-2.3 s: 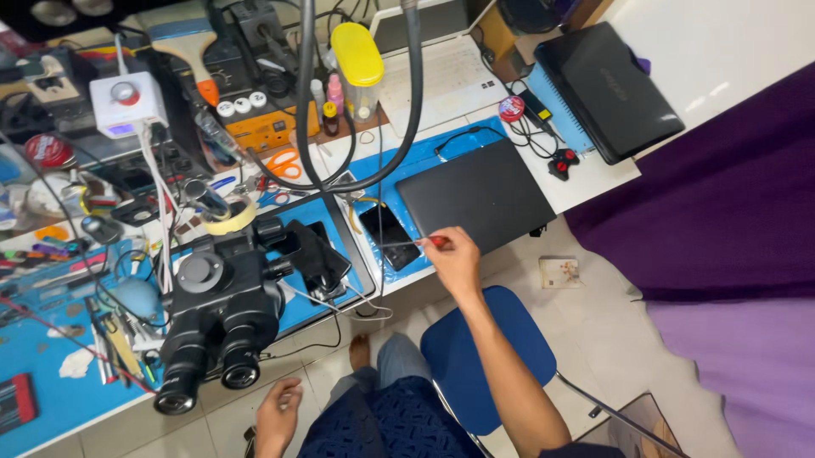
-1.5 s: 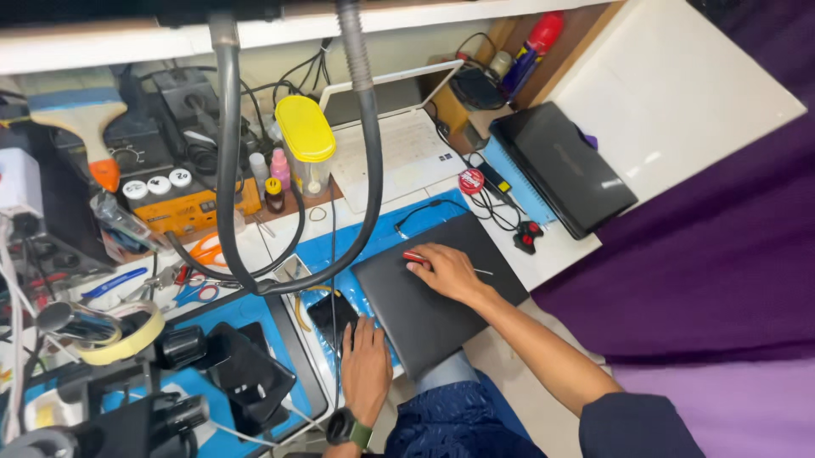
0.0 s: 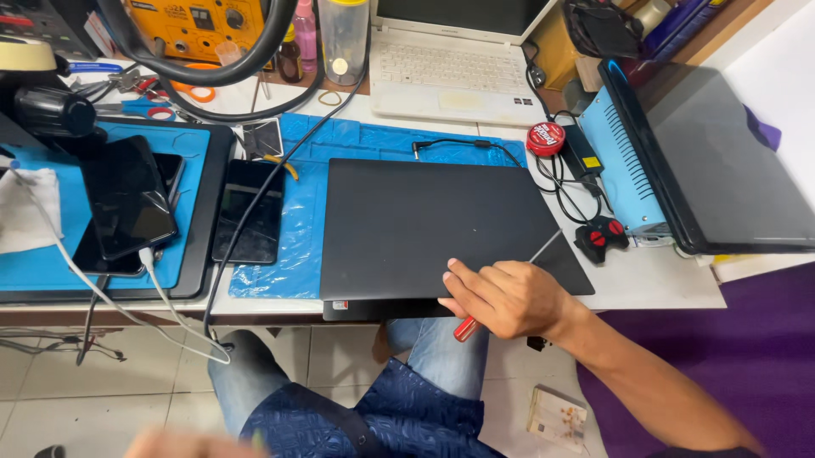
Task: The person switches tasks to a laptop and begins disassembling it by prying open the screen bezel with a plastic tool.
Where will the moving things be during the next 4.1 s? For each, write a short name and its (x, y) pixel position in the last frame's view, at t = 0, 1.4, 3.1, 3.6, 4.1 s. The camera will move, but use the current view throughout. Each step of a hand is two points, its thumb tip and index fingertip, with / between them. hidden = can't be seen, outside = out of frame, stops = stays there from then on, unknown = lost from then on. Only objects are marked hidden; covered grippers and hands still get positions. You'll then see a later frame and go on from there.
dark grey laptop: (446, 234) (440, 175) (414, 169) stops
red-handled screwdriver: (503, 290) outside hidden (528, 233) (528, 233)
right hand: (449, 307)/(449, 285) (484, 20)/(531, 35) unknown

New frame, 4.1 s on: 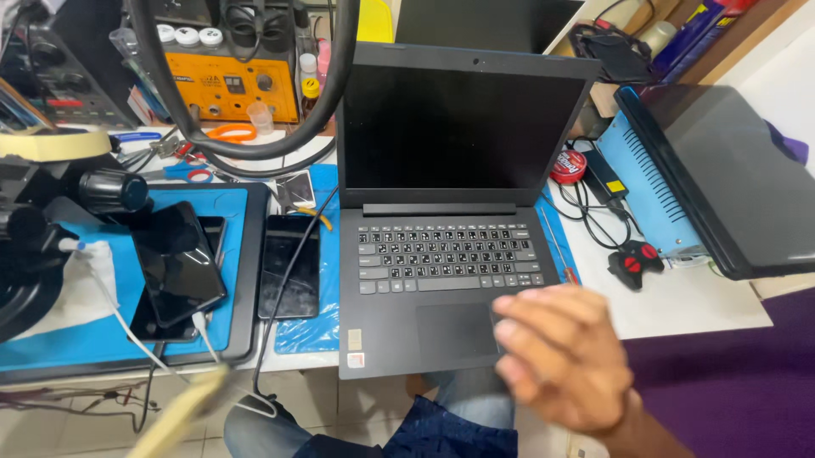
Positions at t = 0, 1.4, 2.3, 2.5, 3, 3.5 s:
dark grey laptop: (448, 214) (458, 227) (461, 223) (463, 219) (461, 215) (464, 222)
cream-handled pry knife: hidden (658, 140) (553, 267) (543, 263) (537, 260) (603, 335)
right hand: (511, 368)/(505, 335) (633, 125)/(629, 110) (562, 277)/(546, 235) (554, 270)/(545, 224) (555, 273)/(542, 224) (595, 324)/(591, 308)

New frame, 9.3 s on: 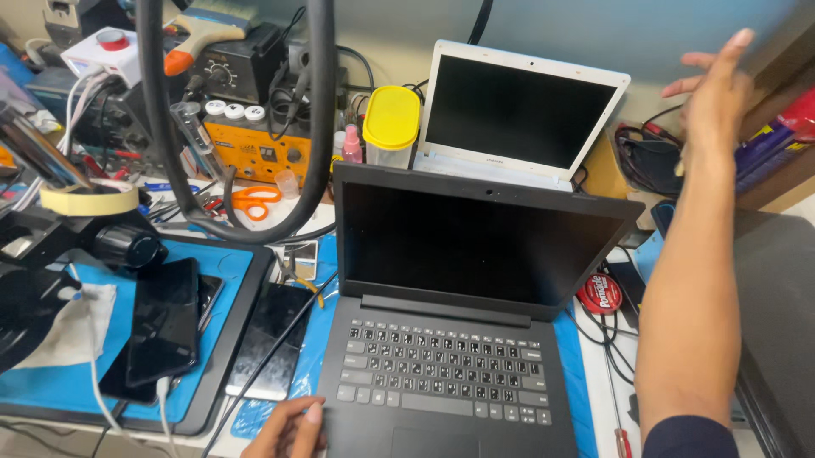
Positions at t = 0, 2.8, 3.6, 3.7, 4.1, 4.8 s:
cream-handled pry knife: (681, 165) (541, 191) (607, 205) (623, 201) (628, 202) (668, 201)
right hand: (744, 39)/(678, 62) (499, 207)/(522, 198) (563, 212)/(572, 215) (575, 210)/(583, 219) (581, 207)/(587, 218) (608, 208)/(623, 214)

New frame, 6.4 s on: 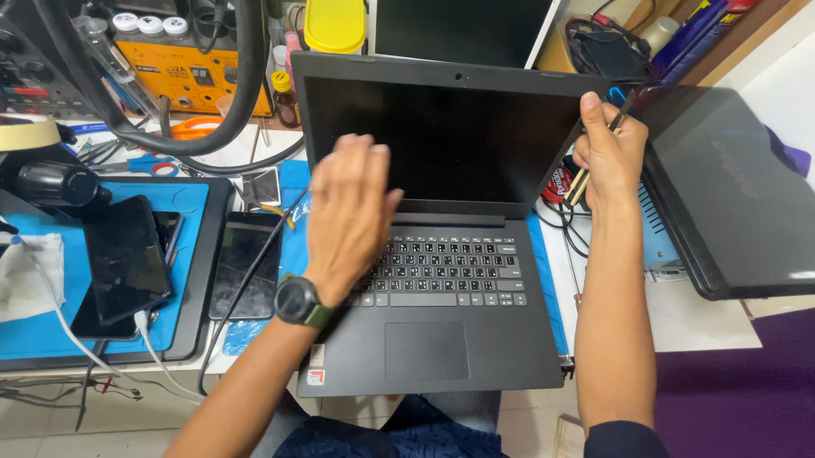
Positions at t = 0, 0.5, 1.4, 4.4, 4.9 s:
left hand: (399, 196)/(384, 155) (436, 230)/(448, 171) (487, 231)/(507, 175) (287, 73)/(301, 88) (291, 71)/(304, 88)

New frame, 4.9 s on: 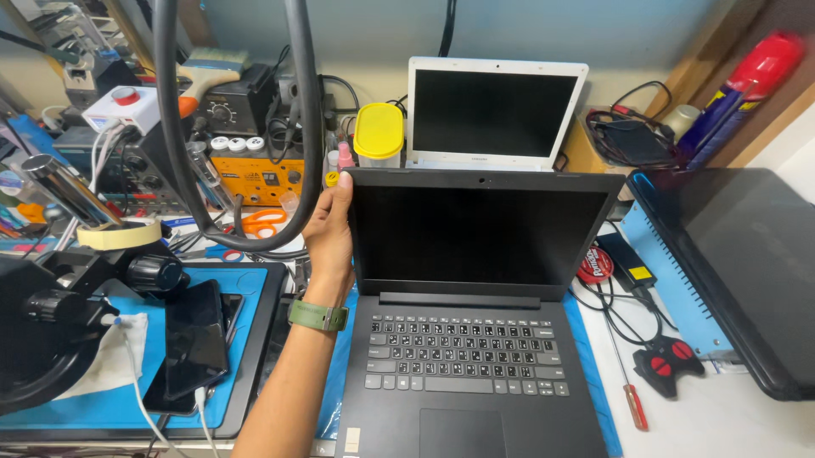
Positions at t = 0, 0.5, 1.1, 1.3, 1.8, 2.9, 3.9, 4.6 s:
dark grey laptop: (466, 308) (468, 312) (465, 310) (461, 308) (452, 312) (448, 316) (450, 315) (427, 326)
cream-handled pry knife: hidden hidden (463, 166) (445, 170) hidden (469, 156) (469, 168) (580, 220)
left hand: (344, 187)/(353, 198) (346, 185)/(356, 194) (350, 197)/(357, 196) (351, 197)/(357, 195) (342, 189)/(334, 179) (359, 194)/(337, 168) (359, 199)/(353, 186) (331, 240)/(343, 234)

